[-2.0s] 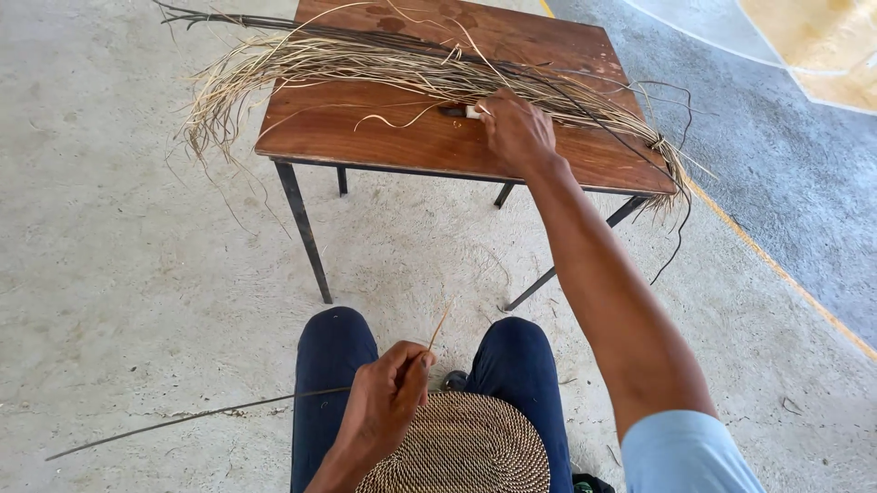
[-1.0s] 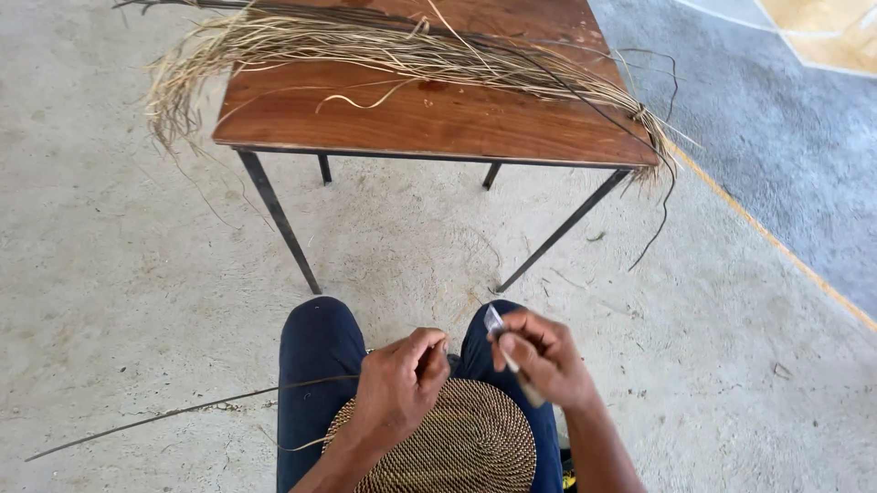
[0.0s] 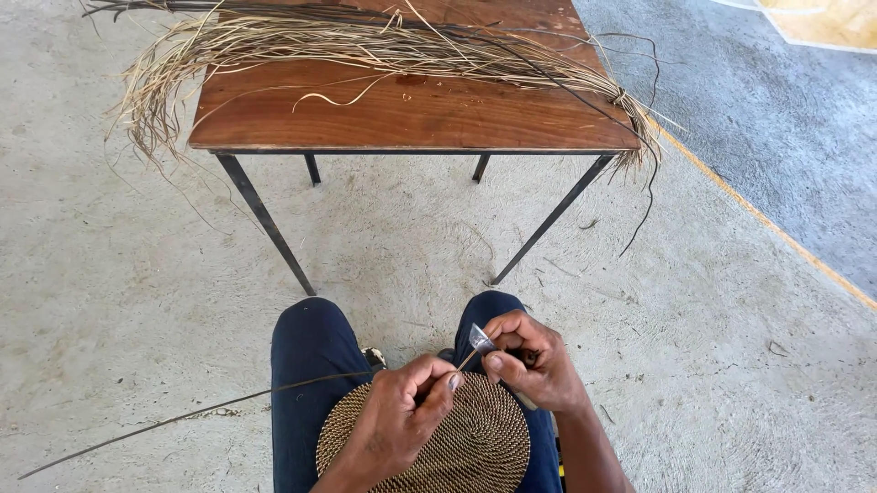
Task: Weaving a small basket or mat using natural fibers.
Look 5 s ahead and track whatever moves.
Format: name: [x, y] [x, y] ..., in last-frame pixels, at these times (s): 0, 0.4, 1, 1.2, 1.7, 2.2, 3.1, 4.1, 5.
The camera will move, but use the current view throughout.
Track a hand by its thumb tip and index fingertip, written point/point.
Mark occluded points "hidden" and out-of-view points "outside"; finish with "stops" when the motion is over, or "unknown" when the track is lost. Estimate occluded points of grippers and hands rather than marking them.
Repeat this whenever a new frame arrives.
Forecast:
knife with white-banded wooden handle: [502, 359] [569, 330] [505, 385] [571, 338] [483, 385] [501, 380] [490, 397] [446, 89] [466, 93]
blue-handled awl: hidden [552, 352] [505, 416] [551, 373] hidden hidden [494, 430] hidden hidden
pale fiber weaving strand: [465, 362] [456, 345] [458, 359] [417, 365] [464, 351] [460, 356] [450, 358] [425, 377] [420, 376]
left hand: [455, 378]/[454, 391] [431, 376]/[433, 383] [441, 377]/[437, 378] [412, 375]/[411, 377] [453, 362]/[463, 379] [441, 366]/[449, 386] [440, 365]/[439, 377] [409, 392]/[411, 404] [419, 377]/[423, 387]
right hand: [490, 353]/[486, 339] [561, 304]/[554, 303] [498, 349]/[474, 349] [574, 310]/[546, 301] [479, 371]/[464, 344] [499, 360]/[482, 338] [492, 356]/[455, 346] [443, 101]/[445, 78] [480, 101]/[484, 86]

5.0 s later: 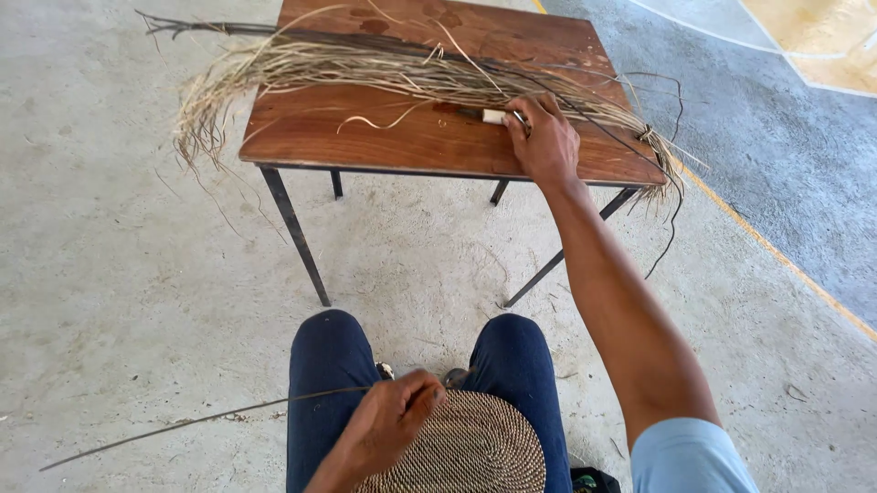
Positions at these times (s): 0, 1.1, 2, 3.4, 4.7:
oval woven fiber mat: [445, 446] [436, 451] [426, 359] stops
blue-handled awl: hidden [532, 406] [492, 346] [479, 345] [517, 407]
pale fiber weaving strand: [436, 390] [504, 335] [459, 337] [453, 321] [484, 461]
left hand: [435, 391]/[438, 401] [427, 384]/[420, 392] [435, 367]/[436, 353] [440, 348]/[436, 338] [437, 353]/[440, 338]
right hand: [505, 124]/[509, 111] [507, 364]/[500, 365] [464, 329]/[464, 328] [456, 336]/[456, 328] [496, 365]/[484, 358]

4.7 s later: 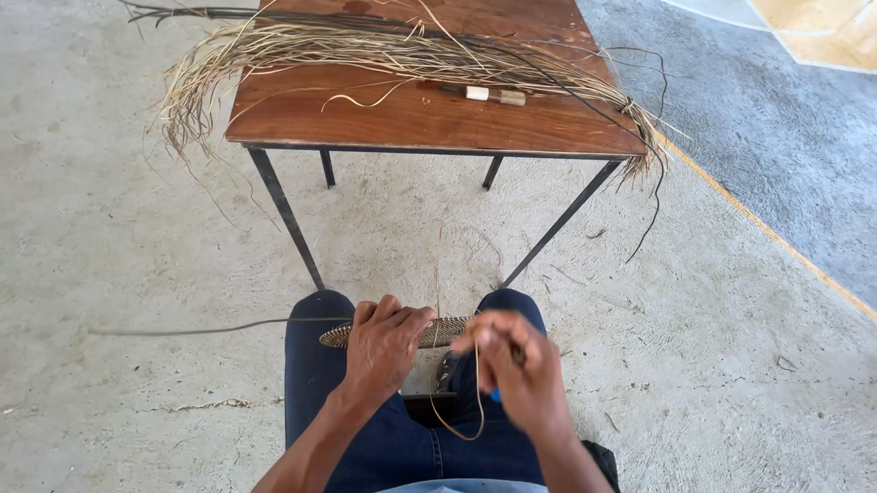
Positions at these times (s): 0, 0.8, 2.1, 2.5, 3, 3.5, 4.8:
blue-handled awl: [504, 373] [480, 315] [467, 312] hidden hidden hidden hidden
pale fiber weaving strand: [473, 425] [465, 384] [437, 364] [442, 350] [463, 346] [439, 353] [451, 289]
left hand: [428, 328]/[431, 313] [424, 339]/[434, 320] [421, 332]/[428, 318] [429, 318]/[430, 309] [428, 326]/[429, 317] [427, 311]/[427, 306] [429, 296]/[421, 296]
right hand: [483, 333]/[472, 328] [452, 309]/[451, 308] [445, 313]/[444, 317] [445, 337]/[439, 324] [456, 359]/[442, 349] [426, 382]/[416, 382] [457, 316]/[452, 307]

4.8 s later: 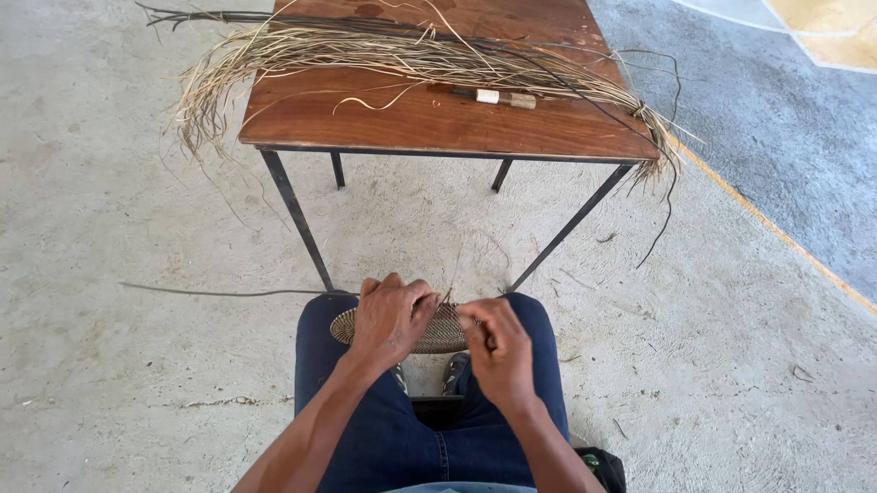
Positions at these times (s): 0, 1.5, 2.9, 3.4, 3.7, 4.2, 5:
oval woven fiber mat: [418, 327] [422, 328] [437, 335] stops
blue-handled awl: hidden hidden [504, 365] [449, 362] [445, 360] [452, 365] [453, 366]
pale fiber weaving strand: [459, 294] [408, 396] [468, 444] [517, 412] [470, 408] [537, 437] [529, 418]
left hand: [438, 300]/[429, 301] [433, 306]/[428, 304] [426, 329]/[417, 319] [432, 336]/[421, 330] [433, 336]/[422, 332] [441, 343]/[430, 340] [438, 342]/[429, 335]
right hand: [465, 321]/[460, 312] [376, 455]/[371, 449] [494, 377]/[499, 339] [449, 359]/[447, 343] [442, 368]/[443, 346] [447, 366]/[450, 349] [449, 371]/[450, 341]

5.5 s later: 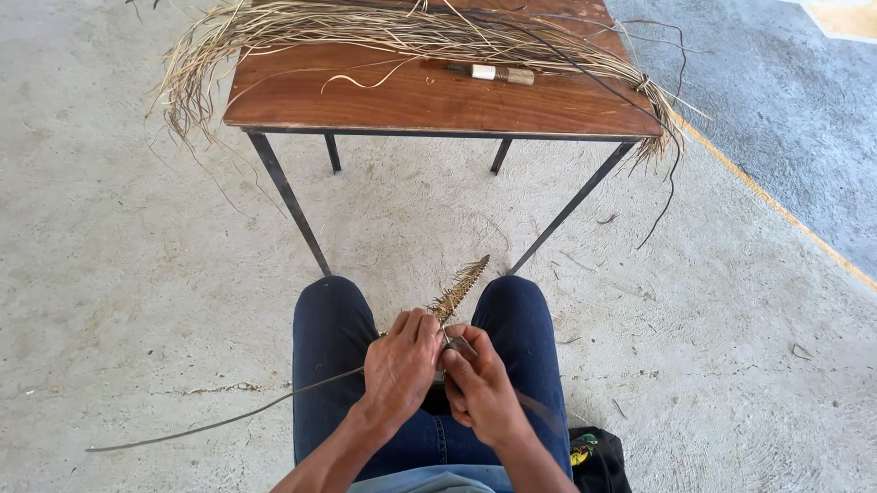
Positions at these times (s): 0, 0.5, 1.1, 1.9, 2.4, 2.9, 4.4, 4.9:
blue-handled awl: [454, 353] [447, 352] [444, 355] [446, 355] [456, 369] [442, 357] [439, 356] [452, 372]
pale fiber weaving strand: [525, 398] [518, 342] [518, 372] [539, 375] [529, 363] [527, 372] [529, 355] [529, 377]

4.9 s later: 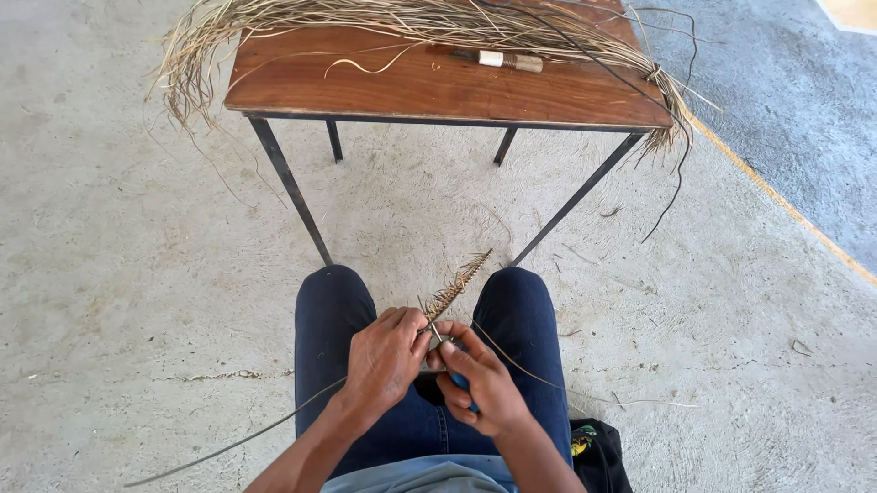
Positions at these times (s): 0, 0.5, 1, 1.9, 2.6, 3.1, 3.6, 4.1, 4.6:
oval woven fiber mat: [434, 315] [433, 316] [428, 315] [430, 318] [422, 321] [408, 339] [421, 340] [420, 330] [419, 332]
blue-handled awl: [454, 367] [441, 354] [438, 355] [438, 357] [491, 357] [487, 351] [489, 350] [537, 366] [630, 396]
pale fiber weaving strand: [532, 374] [532, 348] [528, 334] [534, 334] [521, 338] [455, 420] [449, 422] [471, 351] [535, 345]
left hand: [428, 333]/[418, 328] [427, 332]/[418, 326] [421, 328]/[411, 325] [425, 333]/[415, 331] [408, 328]/[400, 321] [391, 358]/[379, 344] [431, 344]/[423, 336] [432, 323]/[428, 317] [435, 326]/[433, 314]
right hand: [449, 342]/[437, 332] [435, 353]/[433, 327] [431, 357]/[428, 325] [432, 357]/[430, 330] [478, 356]/[482, 342] [465, 344]/[466, 332] [466, 342]/[466, 330] [443, 344]/[439, 334] [689, 378]/[703, 375]

